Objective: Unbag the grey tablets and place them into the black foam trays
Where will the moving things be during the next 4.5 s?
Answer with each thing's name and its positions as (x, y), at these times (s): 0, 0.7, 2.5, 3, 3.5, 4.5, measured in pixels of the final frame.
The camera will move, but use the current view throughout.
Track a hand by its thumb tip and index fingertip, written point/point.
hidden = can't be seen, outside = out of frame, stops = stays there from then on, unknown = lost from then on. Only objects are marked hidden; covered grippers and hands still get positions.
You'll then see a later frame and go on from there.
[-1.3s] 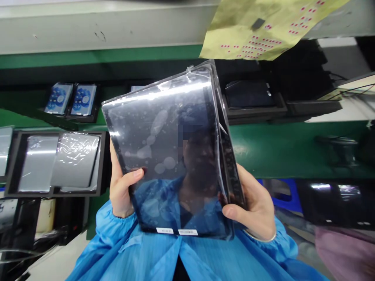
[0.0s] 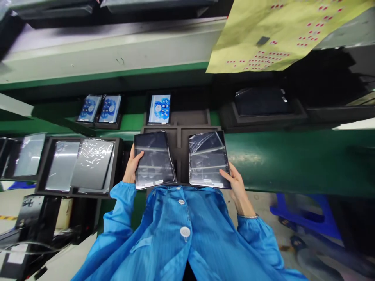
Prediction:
bagged tablet with dark screen: (154, 159) (166, 150) stops
bagged tablet with dark screen: (208, 159) (204, 151) stops
black two-slot foam tray: (182, 156) (180, 156) (188, 165) (244, 169) (285, 164) (285, 164)
black foam tray with one empty slot: (178, 111) (178, 111) (178, 111) (178, 111) (172, 128) (161, 165)
tablet with lit blue screen: (159, 109) (159, 109) (159, 109) (159, 109) (159, 109) (142, 160)
left hand: (144, 150)/(136, 139) (143, 156)/(141, 154) (153, 147)/(153, 148) (193, 153)/(192, 152) unknown
right hand: (218, 167)/(219, 156) (216, 162)/(219, 160) (230, 167)/(228, 165) (301, 154)/(299, 154) (206, 150)/(205, 148) (198, 161)/(199, 158)

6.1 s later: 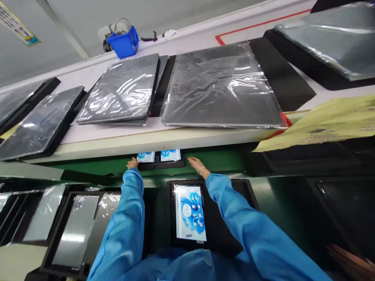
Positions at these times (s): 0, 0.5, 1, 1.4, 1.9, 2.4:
flat black foam tray: hidden hidden (219, 225) (233, 257) stops
bagged grey tablet with blue wallpaper: (146, 157) (165, 172) (188, 190) (193, 211) (191, 210) (186, 212)
bagged grey tablet with blue wallpaper: (171, 155) (197, 171) (233, 192) (233, 210) (233, 208) (249, 213)

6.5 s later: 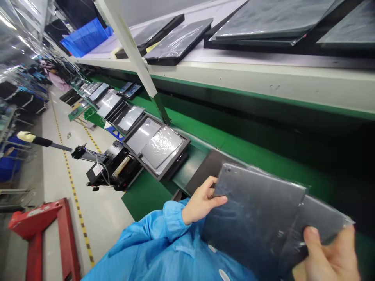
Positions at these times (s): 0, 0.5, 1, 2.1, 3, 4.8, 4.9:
bagged grey tablet with blue wallpaper: (255, 219) (140, 133) (146, 133) (149, 136) stops
bagged grey tablet with blue wallpaper: hidden hidden (278, 230) (338, 276) outside outside outside
left hand: (235, 202)/(223, 191) (135, 119)/(133, 120) (154, 119)/(149, 114) (290, 233)/(317, 210) (268, 227)/(284, 224) (279, 263)/(271, 245) outside

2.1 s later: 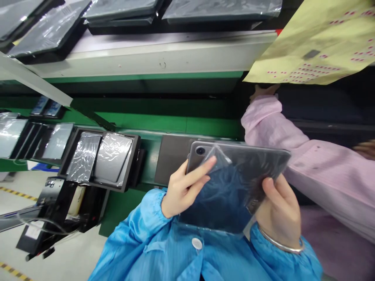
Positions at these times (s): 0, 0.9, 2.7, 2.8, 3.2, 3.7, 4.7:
bagged grey tablet with blue wallpaper: (231, 187) (234, 191) (230, 207) (233, 203) (225, 208) (222, 207) (221, 192)
left hand: (205, 178)/(206, 154) (194, 182)/(200, 174) (192, 209)/(187, 198) (209, 209)/(212, 206) (214, 204)/(223, 206) (211, 202)/(222, 206) (214, 193)/(213, 190)
right hand: (259, 177)/(260, 164) (258, 203)/(291, 186) (263, 212)/(266, 196) (239, 209)/(247, 182) (233, 218)/(237, 214) (236, 216)/(239, 219) (237, 206)/(242, 205)

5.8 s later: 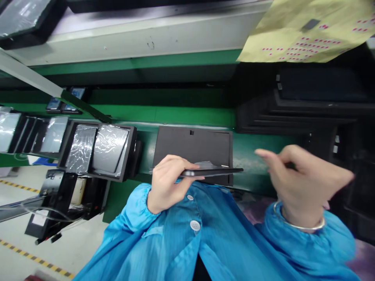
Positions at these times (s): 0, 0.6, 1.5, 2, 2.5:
bagged grey tablet with blue wallpaper: (202, 171) (232, 183) (262, 197) (257, 196) (226, 149)
left hand: (200, 173)/(198, 170) (179, 175)/(182, 168) (183, 169)/(191, 168) (177, 163)/(187, 164) (196, 153)/(169, 118)

